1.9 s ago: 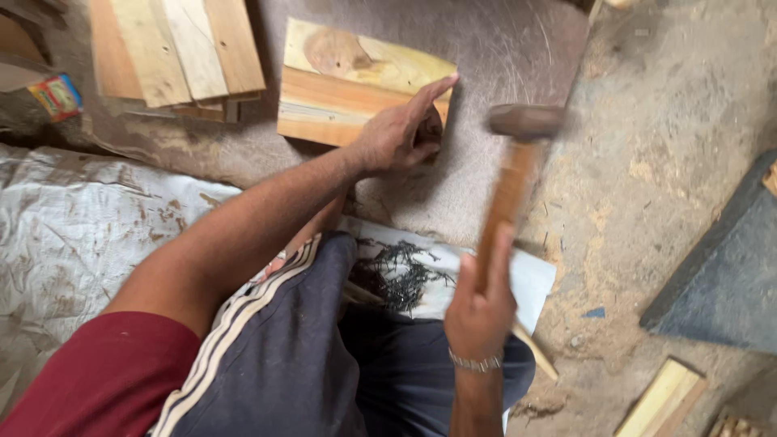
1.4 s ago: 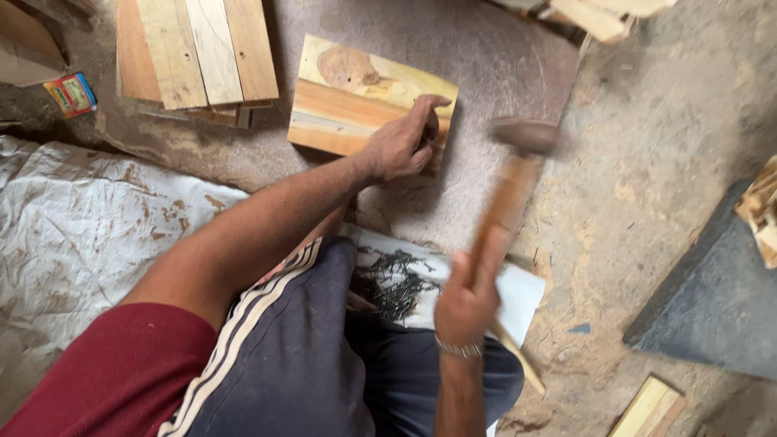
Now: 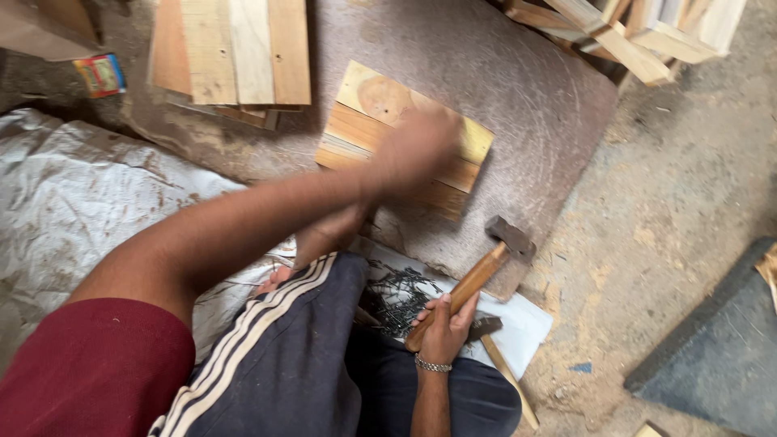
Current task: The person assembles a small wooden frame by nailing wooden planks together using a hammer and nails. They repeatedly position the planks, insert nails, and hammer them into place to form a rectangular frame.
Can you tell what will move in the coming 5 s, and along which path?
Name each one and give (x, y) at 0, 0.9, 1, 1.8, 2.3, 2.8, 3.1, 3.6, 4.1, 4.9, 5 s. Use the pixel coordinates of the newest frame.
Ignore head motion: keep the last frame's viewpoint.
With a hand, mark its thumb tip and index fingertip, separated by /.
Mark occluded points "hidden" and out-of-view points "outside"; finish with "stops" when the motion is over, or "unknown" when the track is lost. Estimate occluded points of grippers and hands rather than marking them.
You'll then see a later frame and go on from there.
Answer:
large wooden-handled hammer: (478, 277) (465, 276) (459, 273) (459, 273) (459, 273) (475, 274) (483, 277) (518, 205) (544, 165) (469, 169) (497, 151)
left hand: (444, 156)/(441, 141) (364, 218)/(364, 190) (381, 260)/(381, 225) (426, 232)/(440, 232) (454, 126)/(461, 123) (462, 110)/(471, 106) (462, 110)/(470, 107) (464, 117)/(484, 89) (460, 122)/(477, 53) (445, 106)/(464, 51) (443, 106)/(462, 53)
right hand: (447, 296)/(479, 286) (457, 292)/(490, 286) (476, 274)/(510, 268) (464, 126)/(468, 122) (471, 150)/(496, 128) (443, 308)/(454, 300) (462, 316)/(450, 294) (471, 277)/(520, 256) (490, 246)/(535, 220) (452, 234)/(489, 205) (475, 236)/(521, 213)

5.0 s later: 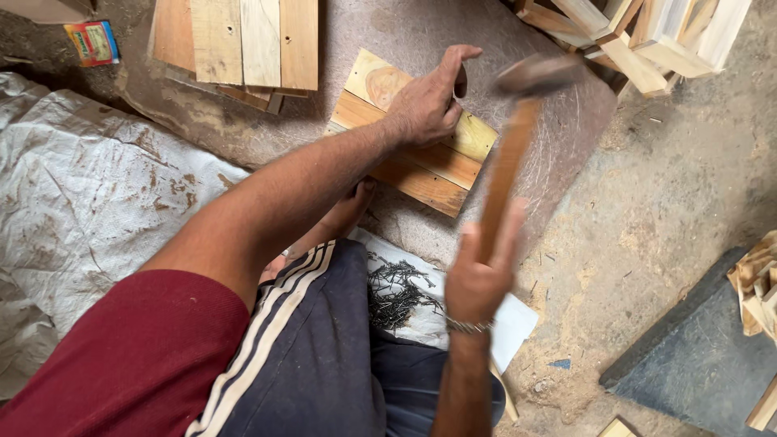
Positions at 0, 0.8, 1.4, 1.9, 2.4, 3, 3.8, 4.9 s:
large wooden-handled hammer: (512, 152) (496, 239) (479, 266) (477, 267) (468, 279) (436, 287) (471, 274) (419, 108)
left hand: (450, 102)/(473, 50) (464, 124)/(478, 90) (430, 248)/(436, 232) (358, 239)/(362, 180) (363, 252)/(369, 180) (377, 136)/(384, 132) (405, 70)/(403, 66) (402, 77)/(389, 1)
right hand: (477, 234)/(523, 213) (450, 278)/(468, 265) (439, 259)/(445, 256) (440, 251)/(442, 254) (459, 286)/(477, 295) (402, 88)/(404, 77) (437, 286)/(472, 287) (412, 185)/(448, 140)

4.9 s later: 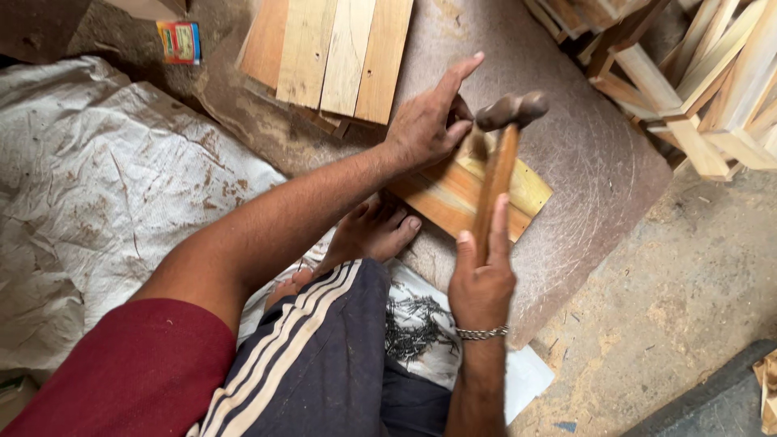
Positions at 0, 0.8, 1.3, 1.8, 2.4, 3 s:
large wooden-handled hammer: (500, 172) (689, 303) (727, 341) (580, 239) (456, 293) (564, 334)
small wooden plank box with a knot: (464, 182) (464, 182) (464, 182) (464, 182) (473, 180) (508, 221)
left hand: (468, 123)/(475, 54) (444, 110)/(457, 57) (441, 110)/(455, 65) (450, 112)/(462, 71) (478, 134)/(470, 121) (478, 149)/(474, 142)
right hand: (466, 234)/(511, 197) (553, 267)/(644, 275) (606, 272)/(676, 278) (485, 279)/(553, 279) (418, 324)/(464, 309) (505, 341)/(558, 346)

